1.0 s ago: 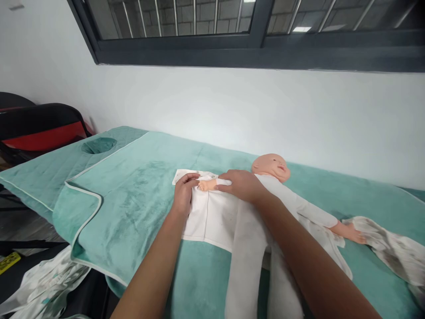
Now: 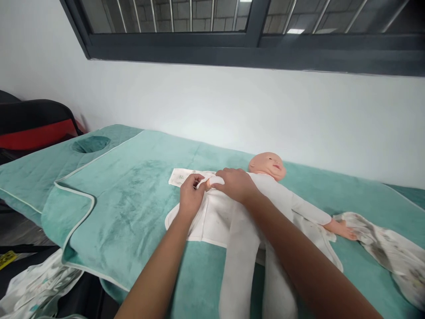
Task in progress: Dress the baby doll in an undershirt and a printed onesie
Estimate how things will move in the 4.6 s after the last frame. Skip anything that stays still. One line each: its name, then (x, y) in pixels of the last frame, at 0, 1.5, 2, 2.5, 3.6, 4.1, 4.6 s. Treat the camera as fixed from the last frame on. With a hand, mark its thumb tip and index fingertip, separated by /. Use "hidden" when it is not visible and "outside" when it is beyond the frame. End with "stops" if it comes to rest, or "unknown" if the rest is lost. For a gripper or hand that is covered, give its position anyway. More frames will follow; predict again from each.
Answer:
baby doll with white cloth body: (260, 214) (252, 209) (238, 209) (239, 212) (238, 214) stops
printed long-sleeved baby shirt: (227, 214) (241, 212) (243, 210) (249, 213) (258, 216) (244, 208) (245, 209)
left hand: (203, 184)/(204, 180) (210, 183)/(210, 183) (217, 172)/(220, 176) (226, 179)/(227, 179) (267, 202)/(267, 203) (244, 174)/(234, 173) (250, 164)/(250, 161)
right hand: (214, 183)/(216, 179) (271, 193)/(270, 189) (257, 195)/(254, 189) (256, 195)/(254, 190) unknown

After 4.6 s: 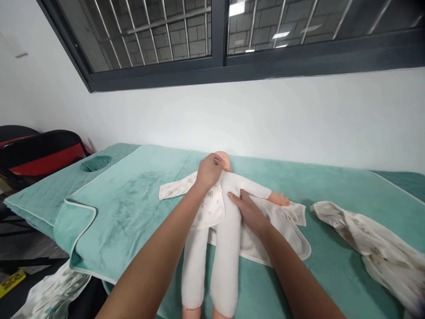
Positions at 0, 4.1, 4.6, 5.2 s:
baby doll with white cloth body: (216, 213) (214, 210) (211, 209) (206, 207)
printed long-sleeved baby shirt: (220, 206) (222, 206) (235, 213) (231, 211)
left hand: (221, 166)/(223, 163) (263, 198)/(268, 197) (255, 182)/(259, 180) (246, 185)/(249, 186)

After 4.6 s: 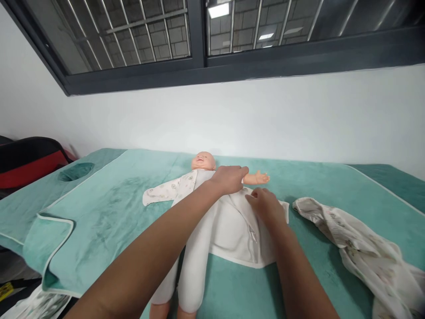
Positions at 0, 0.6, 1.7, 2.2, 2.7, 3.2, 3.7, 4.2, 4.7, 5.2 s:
printed long-sleeved baby shirt: (222, 214) (218, 213) (218, 206) (207, 204) (208, 199) (194, 200) (170, 205) (165, 209) stops
printed baby pants: (360, 247) (360, 247) (360, 247) (360, 247) (360, 247) (360, 247) (360, 247) (383, 294) outside hidden
left hand: (238, 183)/(242, 181) (229, 186)/(233, 187) (238, 191)/(236, 185) (219, 188)/(224, 174) (206, 165)/(213, 162) (177, 190)/(178, 186) (161, 207)/(162, 215) (158, 219)/(161, 227) (162, 264)/(163, 230) outside
right hand: (248, 195)/(251, 200) (253, 195)/(255, 195) (250, 191)/(248, 178) (212, 212)/(207, 192) (202, 233)/(195, 212) (201, 228)/(208, 233) (189, 238)/(194, 247) (336, 256)/(355, 245) (192, 252)/(198, 244) outside/(103, 282)

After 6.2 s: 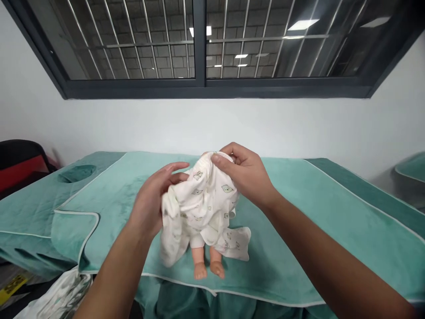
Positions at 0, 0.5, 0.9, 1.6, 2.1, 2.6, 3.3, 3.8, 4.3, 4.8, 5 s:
baby doll with white cloth body: (207, 222) (207, 222) (207, 222) (207, 222) (207, 222) (207, 222) (207, 222) (207, 222) (209, 198) stops
printed baby pants: (203, 204) (196, 205) (202, 205) (200, 210) (193, 225) (187, 221) (206, 261) (220, 268) (208, 246) (207, 228) (204, 227)
left hand: (184, 172)/(190, 165) (188, 174)/(191, 171) (200, 195)/(202, 185) (205, 211)/(207, 196) (202, 213)/(205, 198) (191, 201)/(193, 188) (210, 254)/(216, 240) (211, 269)/(219, 262) (208, 224)/(211, 223) (204, 208)/(199, 209) (200, 193)/(195, 201)
right hand: (211, 156)/(219, 164) (202, 220)/(211, 214) (211, 166)/(206, 181) (203, 185)/(204, 184) (200, 210)/(195, 212) (201, 228)/(197, 227) (219, 266)/(207, 266) unknown

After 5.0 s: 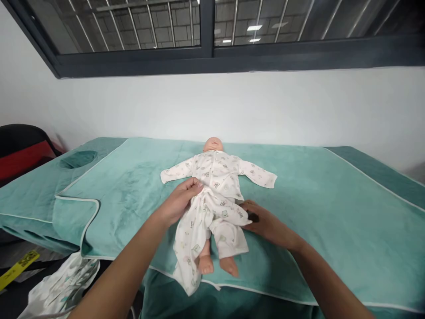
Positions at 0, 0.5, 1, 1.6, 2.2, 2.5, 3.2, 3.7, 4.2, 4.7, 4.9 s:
printed baby pants: (209, 225) (202, 227) (196, 227) (202, 224) (207, 229) (203, 257) (201, 266) (188, 245) (203, 230) (203, 230) (202, 227)
left hand: (205, 184)/(199, 192) (208, 183)/(204, 193) (201, 185)/(200, 194) (203, 204)/(206, 201) (198, 211)/(197, 202) (190, 251)/(181, 238) (186, 264)/(191, 255) (171, 217)/(172, 218) (185, 198)/(187, 196) (184, 211)/(185, 215) (182, 193)/(181, 199)
right hand: (244, 222)/(238, 214) (211, 210)/(215, 201) (208, 203)/(207, 208) (204, 202)/(200, 204) (201, 217)/(196, 215) unknown

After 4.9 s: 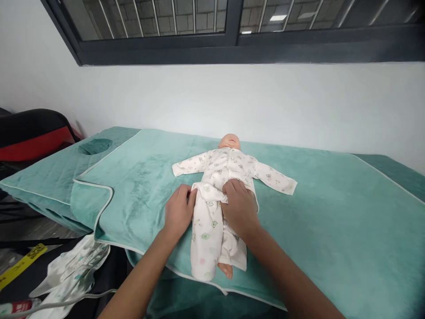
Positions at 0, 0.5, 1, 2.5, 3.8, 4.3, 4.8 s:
printed baby pants: (214, 229) (216, 225) (215, 234) (218, 234) (221, 213) stops
left hand: (195, 191)/(193, 197) (190, 191)/(192, 184) (217, 191)/(215, 180) (202, 204)/(204, 203) (210, 166)/(214, 161) (210, 155)/(214, 154) (211, 162)/(214, 158)
right hand: (230, 199)/(224, 197) (224, 202)/(218, 197) (218, 214)/(215, 207) (239, 223)/(247, 226) (245, 170)/(247, 177) (244, 181)/(243, 176) (242, 166)/(236, 165)

